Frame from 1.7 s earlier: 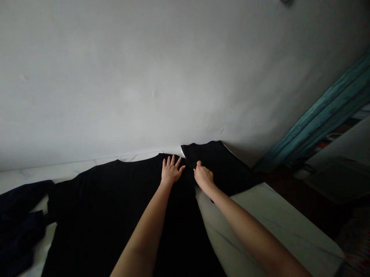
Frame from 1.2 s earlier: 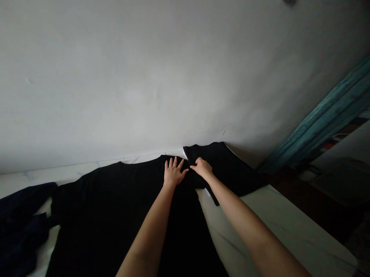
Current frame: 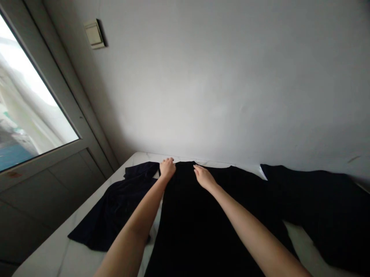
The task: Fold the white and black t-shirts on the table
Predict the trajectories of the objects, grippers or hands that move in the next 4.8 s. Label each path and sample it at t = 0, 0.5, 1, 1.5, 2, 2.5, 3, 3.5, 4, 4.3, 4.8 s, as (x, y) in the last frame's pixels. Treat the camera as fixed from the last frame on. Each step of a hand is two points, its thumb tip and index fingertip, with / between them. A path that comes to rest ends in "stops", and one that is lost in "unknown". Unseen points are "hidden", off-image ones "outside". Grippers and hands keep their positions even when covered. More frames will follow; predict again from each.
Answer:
black t-shirt: (214, 223) (213, 222) (213, 219) (211, 216) (211, 218) (219, 233) (219, 233) (218, 232) (219, 224) (219, 226) (223, 232)
left hand: (175, 164)/(176, 162) (159, 165)/(159, 165) (167, 165)/(169, 164) (192, 173)/(189, 164) (191, 174)/(190, 166) (171, 183)/(175, 173) (171, 199)/(171, 185) (174, 224)/(173, 204) (164, 209)/(162, 198) (165, 207)/(163, 201) (176, 219)/(183, 211)
right hand: (196, 170)/(193, 166) (179, 169)/(183, 162) (190, 160)/(189, 159) (188, 160)/(187, 160) (187, 160)/(186, 160) (175, 183)/(180, 172) (175, 184)/(179, 175) (169, 177)/(169, 173) (160, 172)/(157, 168) (173, 162)/(168, 162) (201, 164)/(199, 164)

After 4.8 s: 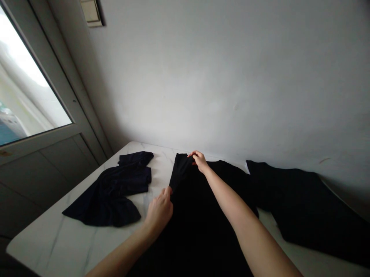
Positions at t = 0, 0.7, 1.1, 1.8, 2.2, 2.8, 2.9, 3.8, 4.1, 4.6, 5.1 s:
black t-shirt: (205, 215) (207, 205) (206, 205) (207, 205) (206, 205) (208, 207) (207, 207) (207, 207) (206, 207) (207, 209) (207, 210)
left hand: (165, 202)/(172, 196) (178, 154)/(181, 153) (180, 153)/(181, 153) (179, 156)/(181, 156) (181, 155)/(183, 155) stops
right hand: (193, 156)/(191, 156) (190, 165)/(191, 163) (192, 165)/(190, 162) (189, 167)/(189, 164) (193, 167)/(188, 164) (195, 166)/(195, 162) (195, 167)/(196, 163) (199, 170)/(203, 173) (200, 168)/(203, 171) (190, 169)/(193, 171) (199, 168)/(200, 167)

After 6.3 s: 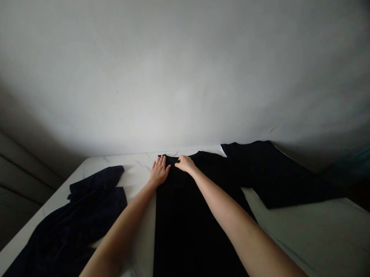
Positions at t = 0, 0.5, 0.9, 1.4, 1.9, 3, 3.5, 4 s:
black t-shirt: (199, 209) (196, 210) (200, 214) (203, 225) (210, 232) (210, 232) (204, 224) (203, 227)
left hand: (169, 166)/(166, 157) (169, 167)/(167, 158) (169, 168)/(168, 159) (169, 211)/(167, 194) outside (162, 232)/(171, 219) (178, 216)/(177, 196) (181, 223)/(178, 200)
right hand: (176, 165)/(177, 163) (178, 164)/(177, 161) (171, 176)/(172, 165) (172, 208)/(166, 195) (178, 232)/(167, 229) (185, 202)/(180, 198) (188, 186)/(181, 186) (172, 198)/(168, 188)

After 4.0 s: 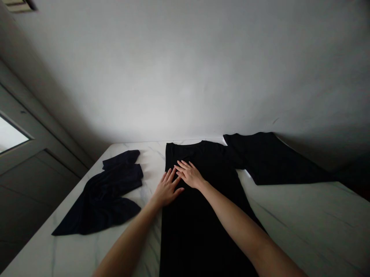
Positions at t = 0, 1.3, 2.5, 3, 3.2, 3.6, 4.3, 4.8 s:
black t-shirt: (200, 194) (196, 191) (199, 188) (197, 188) (198, 187) (194, 189) (191, 184) (190, 178)
left hand: (183, 189)/(182, 175) (180, 186)/(182, 173) (216, 140)/(214, 142) (217, 141)/(216, 142) (212, 140)/(212, 141) (197, 147)/(196, 147) (203, 142)/(201, 142) (209, 140)/(206, 140)
right hand: (177, 172)/(174, 166) (185, 148)/(186, 141) (217, 153)/(215, 149) (231, 169)/(232, 169) (230, 169)/(228, 165) (214, 173)/(211, 169) (211, 154)/(206, 151) (211, 154)/(207, 150)

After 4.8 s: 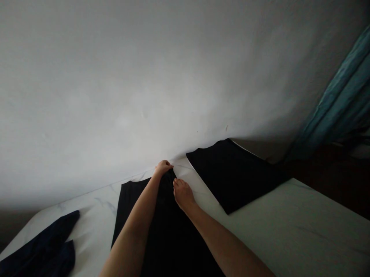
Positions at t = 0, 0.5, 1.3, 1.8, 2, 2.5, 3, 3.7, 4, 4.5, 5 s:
black t-shirt: (156, 231) (155, 230) (160, 254) (157, 272) (158, 273) outside outside (154, 270) (157, 264) (161, 256) (158, 250)
left hand: (173, 166)/(169, 167) (174, 166)/(173, 166) (166, 203)/(173, 197) (169, 206)/(176, 203) (166, 199)/(170, 201) (158, 209)/(166, 208) (191, 264)/(199, 257) (171, 230)/(178, 234) (159, 194)/(158, 189) (157, 187)/(155, 185) (152, 188)/(151, 187)
right hand: (176, 186)/(172, 181) (172, 188)/(172, 180) (177, 188)/(175, 181) outside outside outside outside outside (189, 237)/(182, 225) (173, 219)/(174, 201) (167, 184)/(168, 178)

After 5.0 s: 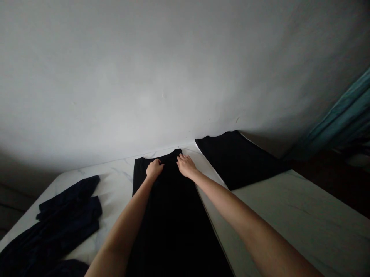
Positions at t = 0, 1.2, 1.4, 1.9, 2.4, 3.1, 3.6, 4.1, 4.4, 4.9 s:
black t-shirt: (166, 212) (170, 218) (170, 222) (170, 223) (168, 225) (162, 187) (164, 178) stops
left hand: (163, 164)/(161, 164) (149, 232)/(150, 209) (158, 274)/(156, 240) outside outside (126, 173)/(134, 172) (143, 160)/(142, 162) (137, 163)/(136, 162) (138, 161)/(135, 164) (135, 157)/(133, 159)
right hand: (178, 162)/(177, 158) (192, 224)/(185, 201) (202, 261)/(192, 226) outside outside (185, 159)/(180, 160) (176, 152)/(176, 156) (181, 153)/(182, 153) (179, 152)/(182, 154) (180, 148)/(181, 150)

